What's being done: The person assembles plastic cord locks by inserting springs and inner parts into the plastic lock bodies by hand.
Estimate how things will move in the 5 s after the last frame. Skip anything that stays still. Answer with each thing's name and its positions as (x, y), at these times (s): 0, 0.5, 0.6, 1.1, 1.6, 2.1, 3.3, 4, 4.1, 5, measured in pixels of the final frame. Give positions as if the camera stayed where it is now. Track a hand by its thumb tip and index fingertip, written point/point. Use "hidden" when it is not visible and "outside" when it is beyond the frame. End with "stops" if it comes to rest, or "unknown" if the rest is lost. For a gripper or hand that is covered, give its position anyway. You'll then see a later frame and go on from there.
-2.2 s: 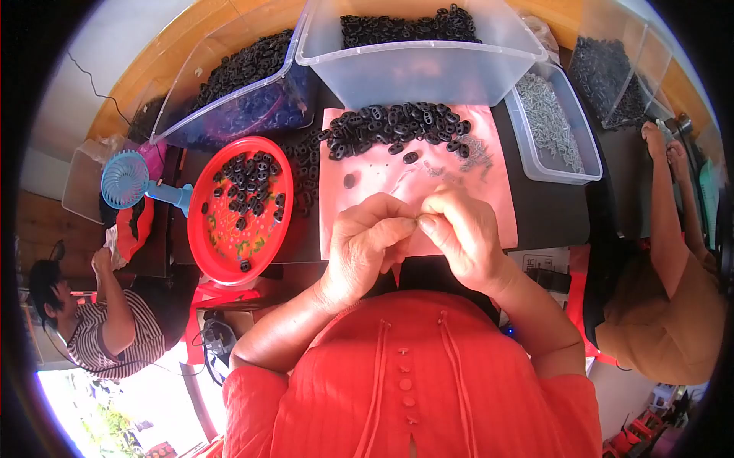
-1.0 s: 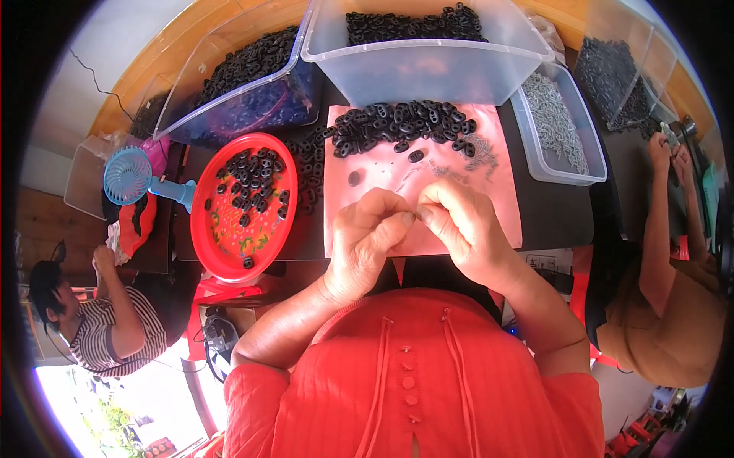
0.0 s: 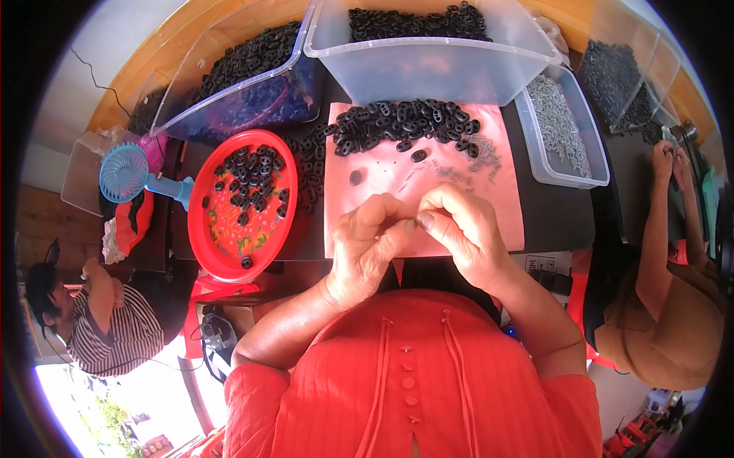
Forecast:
left hand: (409, 225)/(405, 218) (413, 221)/(412, 220) (412, 223)/(406, 217) (401, 214)/(405, 215) (408, 222)/(409, 214) (410, 220)/(414, 226) (413, 223)/(418, 219) (395, 220)/(395, 220) (391, 221)/(394, 226) (431, 212)/(435, 195)
right hand: (423, 213)/(429, 216) (428, 217)/(433, 212) (429, 212)/(434, 210) (423, 212)/(430, 218) (428, 216)/(436, 215) (431, 223)/(436, 214) (435, 216)/(439, 224) (409, 218)/(415, 213) (406, 222)/(414, 216) (454, 196)/(451, 198)

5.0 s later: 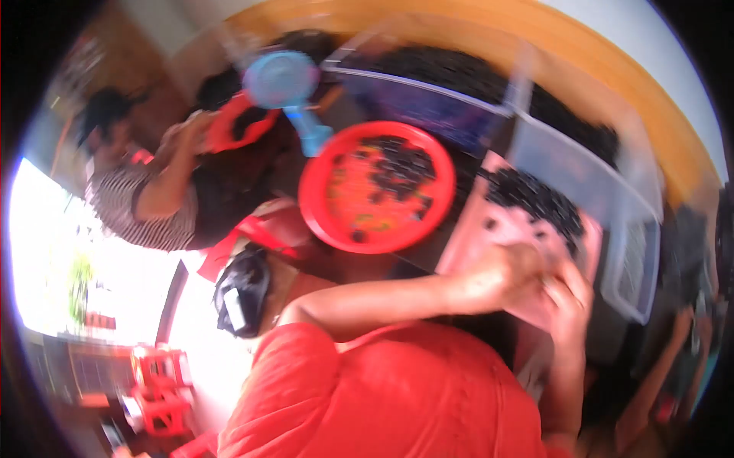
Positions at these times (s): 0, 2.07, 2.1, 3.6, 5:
black oval cord lock body: (540, 236) (540, 236) (540, 236) (495, 284) (470, 266)
left hand: (533, 282)/(543, 271) (484, 272)/(495, 264) (484, 273)/(495, 265) (490, 281)/(491, 284) (463, 261)/(467, 263)
right hand: (549, 278)/(546, 278) (544, 270)/(548, 263) (547, 264)/(551, 257) (490, 293)/(504, 278) (507, 226)/(506, 223)

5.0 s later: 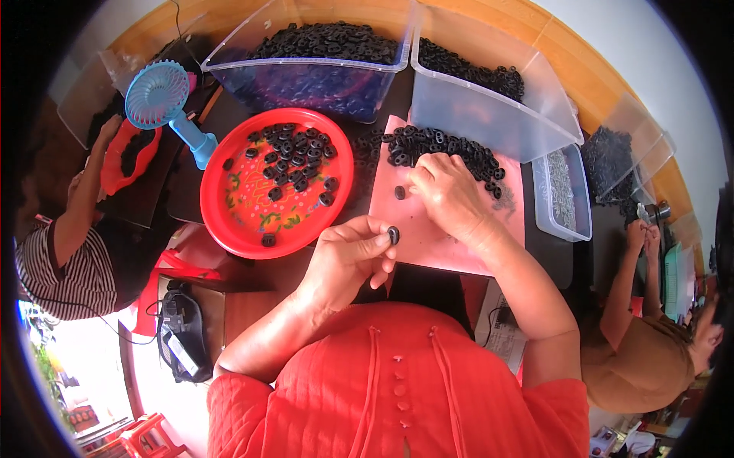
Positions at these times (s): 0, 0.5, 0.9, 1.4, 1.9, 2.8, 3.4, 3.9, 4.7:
black oval cord lock body: (393, 235) (411, 216) (420, 226) stops
black cord lock inner part: hidden hidden hidden hidden hidden hidden hidden (430, 205) (416, 217)
small metal spring: hidden hidden hidden hidden (450, 212) (461, 217) (468, 211) (444, 203) (427, 213)
left hand: (384, 232)/(389, 233) (397, 213)/(403, 204) (401, 186)/(405, 178) (399, 187)/(401, 183) (439, 208)/(438, 214) (406, 188)/(404, 185) (377, 162)/(381, 157) (427, 201)/(426, 205) (414, 216)/(415, 221)
right hand: (421, 184)/(419, 181) (435, 181)/(440, 177) (461, 190)/(468, 189) (477, 188)/(486, 190) (453, 217)/(457, 207) (464, 222)/(473, 219) (470, 215)/(475, 216) (450, 208)/(455, 209) (434, 212)/(438, 211)

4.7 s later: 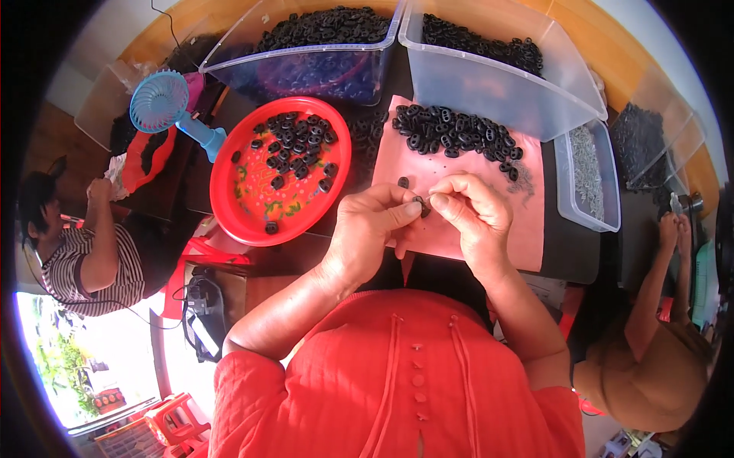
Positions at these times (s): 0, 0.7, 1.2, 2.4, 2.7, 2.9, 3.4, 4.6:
black cord lock inner part: (417, 202) (414, 200) (412, 202) (414, 214) (411, 210) (415, 207) (414, 211) (406, 214)
small metal spring: (428, 198) (422, 201) (419, 204) (420, 212) (417, 212) (418, 207) (419, 209) hidden
left hand: (414, 201)/(416, 206) (410, 200)/(411, 201) (408, 203)/(408, 207) (409, 216)/(409, 216) (408, 212)/(408, 212) (412, 210)/(411, 212) (410, 212)/(413, 212) (402, 216)/(404, 219)
right hand: (435, 197)/(439, 195) (432, 199)/(439, 199) (431, 201)/(435, 200) (427, 217)/(434, 213) (421, 214)/(430, 210) (424, 207)/(430, 201) (426, 211)/(432, 204) (438, 179)/(442, 177)

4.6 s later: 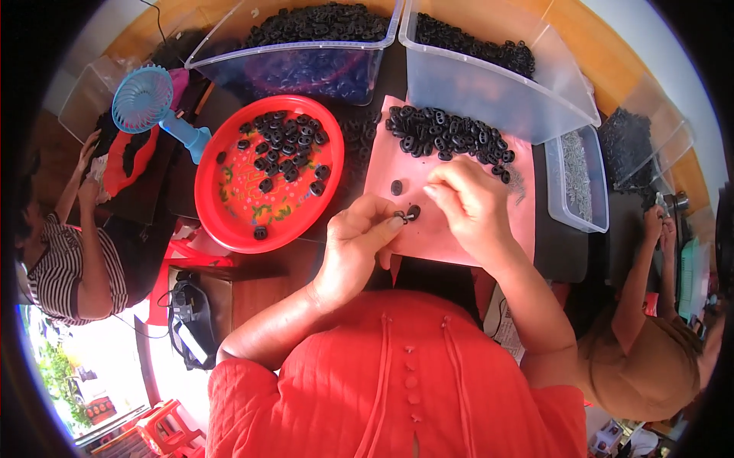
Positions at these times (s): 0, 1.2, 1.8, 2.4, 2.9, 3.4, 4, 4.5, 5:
black plastic cord lock shell: (397, 187) (424, 194) (424, 199) (429, 200) (431, 203) (430, 209) (435, 220) (432, 226) (435, 235)
black cord lock inner part: (400, 216) (405, 200) (410, 205) (412, 208) (414, 209) (421, 211) (429, 224) (427, 232) (430, 237)
left hand: (397, 219)/(398, 222) (400, 202)/(403, 205) (406, 207)/(407, 210) (408, 208)/(406, 214) (409, 209)/(409, 214) (418, 217)/(416, 216) (429, 237)/(424, 216) (432, 242)/(436, 216) (436, 254)/(439, 228)
right hand: (434, 182)/(438, 180) (430, 194)/(429, 182) (430, 199)/(430, 189) (437, 197)/(436, 189) (440, 208)/(437, 191) (437, 217)/(435, 200) (446, 221)/(445, 213) (444, 220)/(437, 227) (444, 227)/(433, 236)

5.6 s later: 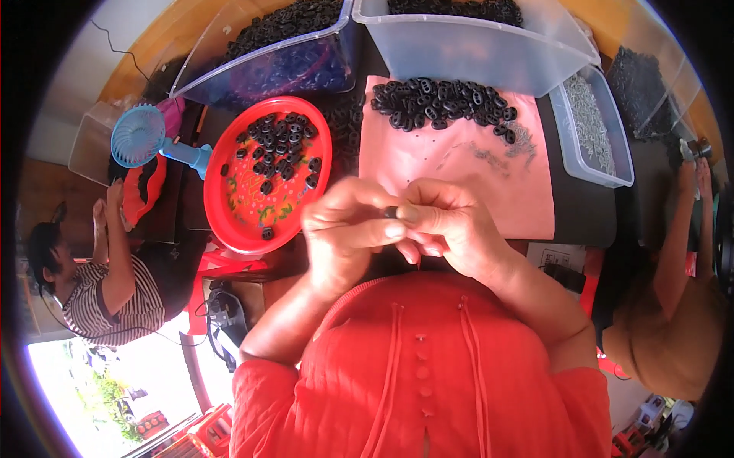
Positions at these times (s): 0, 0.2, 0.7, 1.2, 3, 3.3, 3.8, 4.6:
black plastic cord lock shell: (391, 213) (271, 148) hidden hidden hidden hidden hidden hidden
left hand: (404, 222)/(395, 206) (282, 166)/(265, 132) (420, 208)/(426, 200) (425, 215)/(430, 206) (398, 178)/(403, 158) (388, 145)/(396, 127) (396, 148)/(401, 132) (398, 164)/(400, 155)
right hand: (408, 208)/(407, 225) (476, 149)/(468, 159) (503, 180)/(501, 182) (490, 189)/(494, 190) (476, 186)/(487, 183) stops

